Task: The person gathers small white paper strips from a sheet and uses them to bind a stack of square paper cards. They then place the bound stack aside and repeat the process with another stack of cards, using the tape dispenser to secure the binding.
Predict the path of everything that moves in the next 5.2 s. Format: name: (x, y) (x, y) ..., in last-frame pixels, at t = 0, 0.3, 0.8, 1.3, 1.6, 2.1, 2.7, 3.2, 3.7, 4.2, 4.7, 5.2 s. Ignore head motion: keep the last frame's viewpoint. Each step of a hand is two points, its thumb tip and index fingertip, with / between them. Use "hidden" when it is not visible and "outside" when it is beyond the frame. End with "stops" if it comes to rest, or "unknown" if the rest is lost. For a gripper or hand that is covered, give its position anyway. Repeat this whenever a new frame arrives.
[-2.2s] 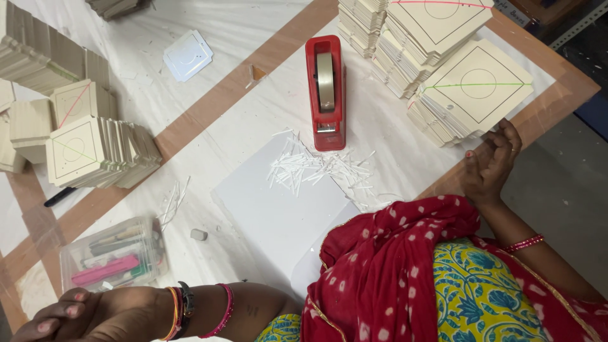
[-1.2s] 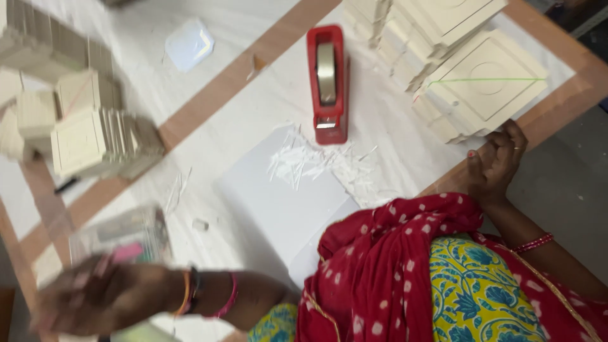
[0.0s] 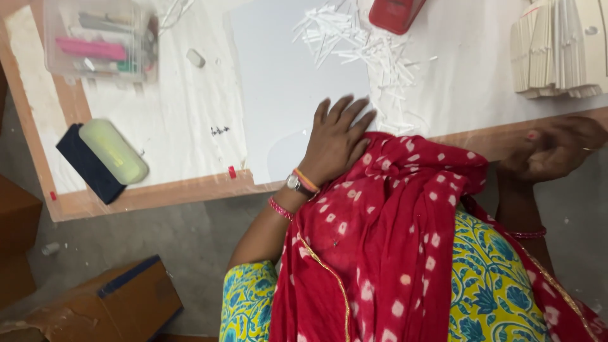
red tape dispenser: (396, 13) (396, 13) (396, 13) (396, 13) (396, 13) outside outside outside outside outside outside outside
pile of white paper strips: (356, 43) (356, 43) (356, 43) (356, 43) (375, 58) (379, 61) (383, 84) (383, 92) (281, 80) (269, 83) stops
left hand: (367, 141)/(371, 112) (360, 115)/(371, 88) (372, 124)/(389, 97) (386, 153)/(398, 121) (357, 75)/(339, 23) (366, 39)/outside (381, 89)/(378, 38) (361, 55)/(347, 61) (363, 66)/(364, 47) (399, 56)/(392, 3) (355, 70)/(370, 45) (338, 46)/(352, 39)
right hand: (486, 140)/(510, 123) (413, 164)/(421, 153) (430, 185)/(439, 173) (423, 174)/(430, 168) (431, 101)/(449, 81) (397, 42)/(419, 4) (412, 38)/(437, 3) (419, 35)/outside (425, 28)/outside (434, 20)/outside (431, 28)/outside (428, 30)/outside

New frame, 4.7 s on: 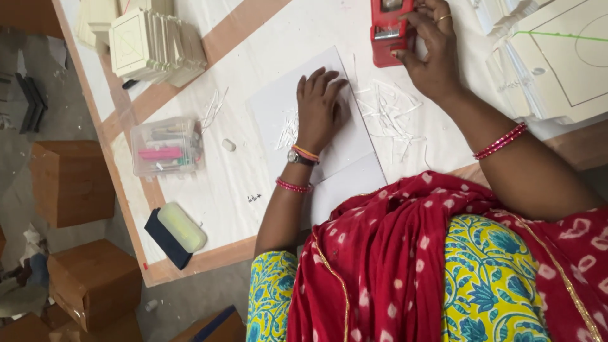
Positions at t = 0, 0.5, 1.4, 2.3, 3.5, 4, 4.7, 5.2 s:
red tape dispenser: (392, 27) (390, 27) (373, 52) (350, 73) (314, 61) stops
left hand: (341, 104)/(347, 81) (322, 89)/(332, 81) (341, 122)/(345, 113) (348, 138)/(358, 128) (369, 142)/(340, 94) (406, 125)/(394, 87) (357, 87)/(356, 94) (263, 135)/(254, 136)
right hand: (394, 53)/(406, 22) (392, 56)/(415, 12) (396, 64)/(417, 24) (397, 69)/(405, 52) (385, 125)/(395, 98) (378, 80)/(396, 71) (394, 68)/(406, 66) (408, 85)/(412, 70)

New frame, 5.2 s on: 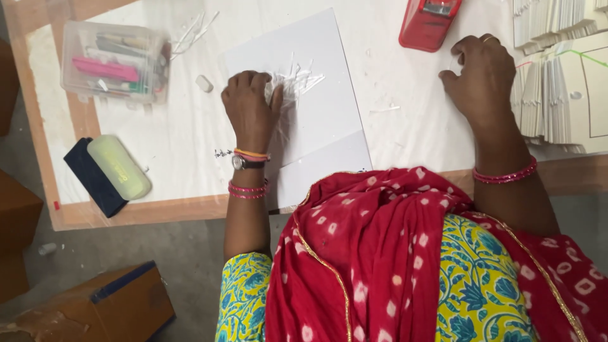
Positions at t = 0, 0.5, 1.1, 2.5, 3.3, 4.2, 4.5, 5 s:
pile of white paper strips: (290, 85) (292, 88) (292, 88) (292, 88) (311, 78) (298, 100) stops
small bunch of long paper strips: (193, 34) (193, 34) (193, 34) (193, 34) (193, 34) (221, 19) (216, 18) (143, 64)
left hand: (278, 84)/(269, 82) (377, 107)/(377, 106) (289, 94)/(288, 91) (257, 128)/(237, 108) (334, 115)/(289, 63) (215, 33)/(210, 20) (211, 33)/(207, 21) (161, 82)/(149, 77)
right hand: (443, 74)/(455, 59) (454, 70)/(453, 62) (456, 69)/(459, 60) (414, 71)/(417, 70) (334, 88)/(332, 46) (345, 73)/(345, 60) stops

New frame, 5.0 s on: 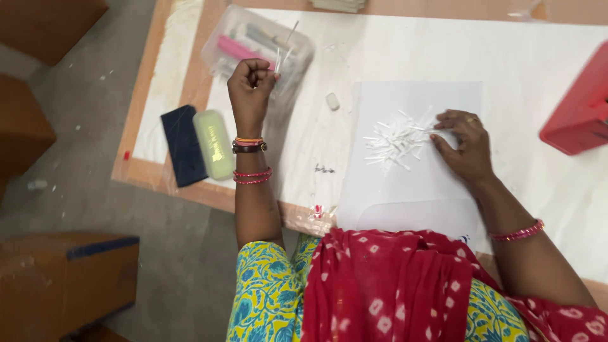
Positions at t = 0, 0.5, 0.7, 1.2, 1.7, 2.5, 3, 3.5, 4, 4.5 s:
small bunch of long paper strips: (282, 55) (126, 42) (143, 52) hidden hidden hidden hidden hidden hidden hidden
stack of square cards with green band: (337, 5) (337, 5) (337, 5) (337, 5) (337, 5) outside outside outside outside outside
left hand: (273, 74)/(267, 65) (139, 59)/(129, 50) (155, 56)/(139, 41) (334, 108)/(339, 97) (323, 63)/(308, 40) outside outside (422, 2)/outside outside outside
right hand: (433, 137)/(438, 129) (434, 136)/(437, 128) (433, 136)/(436, 129) (430, 137)/(434, 129) (429, 138)/(432, 130) (422, 145)/(429, 139) stops

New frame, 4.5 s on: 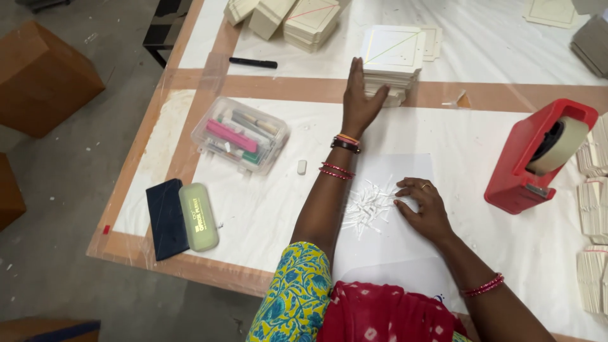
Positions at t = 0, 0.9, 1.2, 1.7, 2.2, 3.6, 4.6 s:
stack of square cards with green band: (390, 64) (430, 83) stops
bundle of cream square cards: (392, 51) (404, 55) (399, 56) (380, 70) (370, 61) (447, 145) (453, 148)
left hand: (383, 83)/(357, 57) (399, 71)/(360, 70) (395, 72)/(358, 69) (350, 73)/(359, 84) (328, 72)/(346, 67) (437, 140)/(445, 122) (447, 146)/(449, 133)
right hand: (398, 203)/(399, 196) (397, 203)/(399, 196) (396, 203)/(398, 197) (397, 201)/(400, 196) (412, 187)/(415, 181) (434, 179)/(469, 150) (432, 179)/(469, 150)

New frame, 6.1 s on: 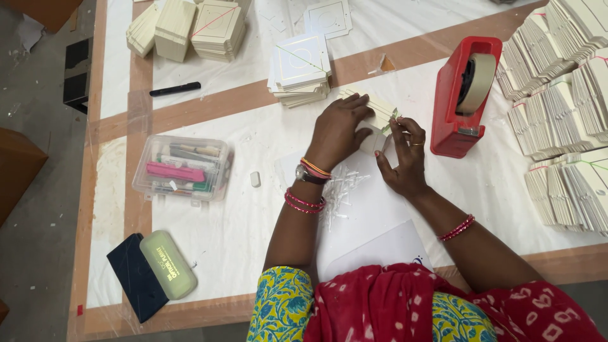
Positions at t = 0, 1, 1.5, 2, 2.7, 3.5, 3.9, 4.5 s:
left hand: (370, 133)/(371, 113) (382, 135)/(375, 110) (368, 123)/(375, 109) (372, 126)/(377, 100) (379, 127)/(372, 127) (388, 139)/(375, 133) (394, 142)/(384, 142) (390, 144)/(381, 133)
right hand: (379, 152)/(392, 120) (394, 127)/(395, 121) (399, 128)/(399, 119) (400, 128)/(399, 117) (387, 140)/(401, 114) (391, 136)/(398, 116) (389, 139)/(397, 121) (385, 140)/(398, 124)

